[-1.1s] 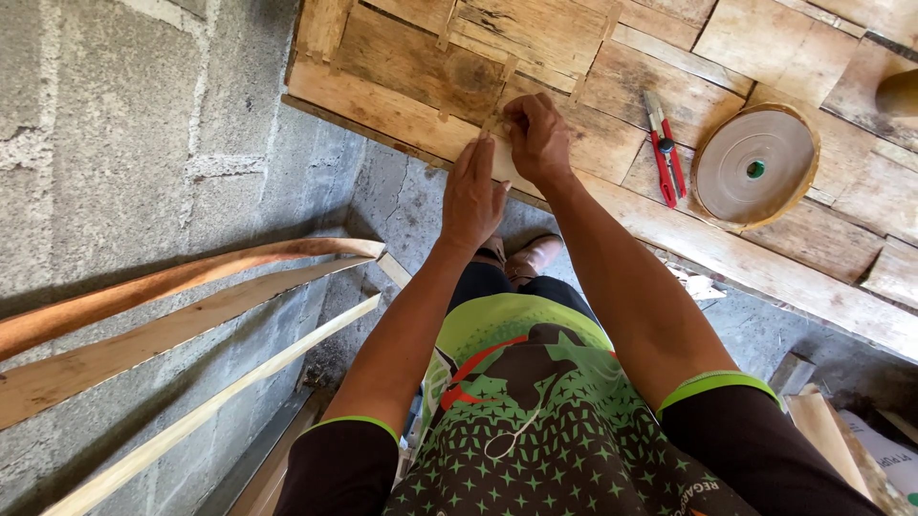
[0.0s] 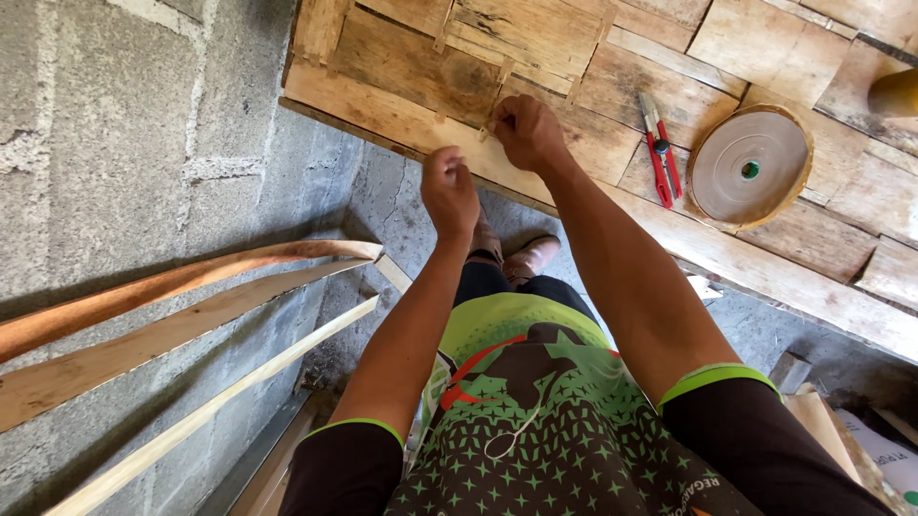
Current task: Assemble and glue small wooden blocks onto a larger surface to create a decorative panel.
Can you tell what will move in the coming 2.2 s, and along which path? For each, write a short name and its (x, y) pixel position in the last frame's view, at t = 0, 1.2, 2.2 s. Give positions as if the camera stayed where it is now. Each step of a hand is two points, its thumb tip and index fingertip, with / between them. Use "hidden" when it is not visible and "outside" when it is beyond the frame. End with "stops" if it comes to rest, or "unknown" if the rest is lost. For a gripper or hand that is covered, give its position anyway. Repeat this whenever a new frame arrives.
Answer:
left hand: (457, 163)/(452, 150) (499, 182)/(487, 144) (492, 224)/(483, 173)
right hand: (493, 125)/(497, 123) (516, 98)/(509, 82) (504, 49)/(497, 34)

